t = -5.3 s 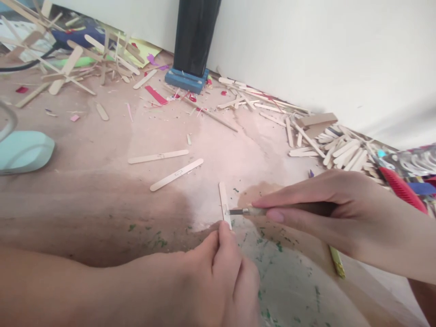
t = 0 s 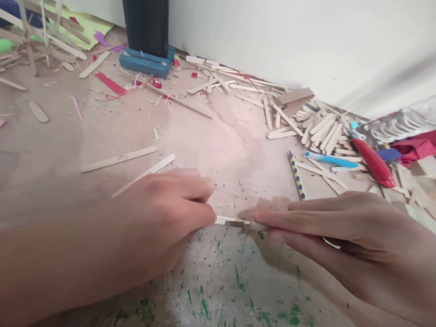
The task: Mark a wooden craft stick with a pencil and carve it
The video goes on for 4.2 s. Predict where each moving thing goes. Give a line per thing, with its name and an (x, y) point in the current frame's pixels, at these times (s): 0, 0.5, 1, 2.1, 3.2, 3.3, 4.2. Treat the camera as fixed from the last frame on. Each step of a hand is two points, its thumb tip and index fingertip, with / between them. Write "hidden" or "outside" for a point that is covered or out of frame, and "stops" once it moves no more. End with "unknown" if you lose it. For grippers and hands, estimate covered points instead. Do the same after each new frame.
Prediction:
wooden craft stick: (222, 220) (218, 189) (219, 192) (206, 170) stops
carving knife with olive handle: (290, 230) (312, 138) hidden (313, 131) (273, 148) (272, 148) (266, 148)
left hand: (196, 206)/(199, 237) (200, 188)/(201, 205) (205, 200)/(238, 178) (215, 184)/(213, 147) (217, 193)/(213, 151) stops
right hand: (271, 245)/(243, 223) (288, 144)/(294, 136) unknown

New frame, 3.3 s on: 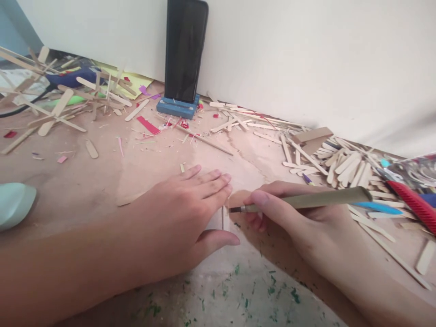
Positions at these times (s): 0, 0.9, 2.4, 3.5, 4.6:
carving knife with olive handle: (300, 201) (294, 201) (292, 199) (298, 207) (302, 210)
right hand: (247, 189)/(247, 210) (246, 195)/(243, 212) (246, 192)/(246, 212) (245, 197)/(245, 215) (242, 196)/(243, 213)

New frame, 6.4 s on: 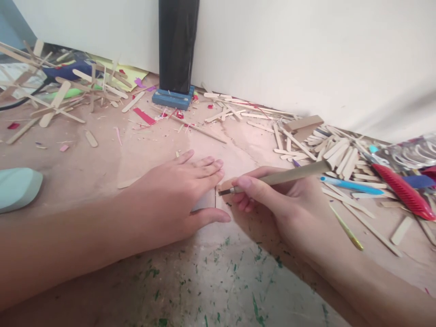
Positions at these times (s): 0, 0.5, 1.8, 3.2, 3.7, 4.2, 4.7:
left hand: (230, 216)/(224, 169) (229, 216)/(224, 170) (230, 215)/(225, 171) (234, 228)/(225, 178) stops
right hand: (235, 174)/(232, 190) (237, 170)/(234, 189) (236, 170)/(234, 187) (240, 171)/(240, 195) stops

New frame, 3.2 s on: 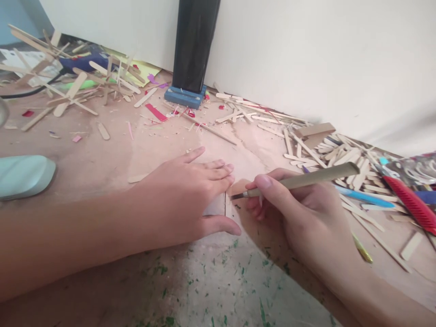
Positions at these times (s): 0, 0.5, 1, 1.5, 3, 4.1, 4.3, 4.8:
carving knife with olive handle: (294, 182) (298, 184) (295, 183) (290, 180) (292, 182) (293, 179) (298, 185) (301, 191)
right hand: (254, 174)/(251, 198) (254, 174)/(253, 201) (253, 174)/(251, 200) (253, 174)/(251, 200) (252, 176)/(251, 201) (256, 171)/(252, 198) (248, 179)/(253, 206) (250, 183)/(253, 204)

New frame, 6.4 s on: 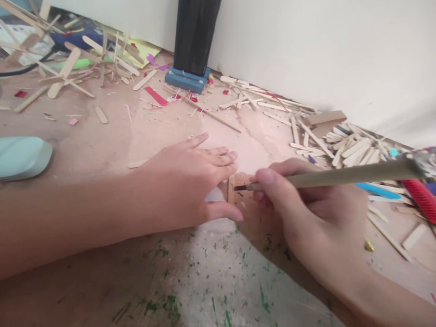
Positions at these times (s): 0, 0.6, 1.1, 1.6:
right hand: (259, 169)/(260, 189) (253, 171)/(255, 193) stops

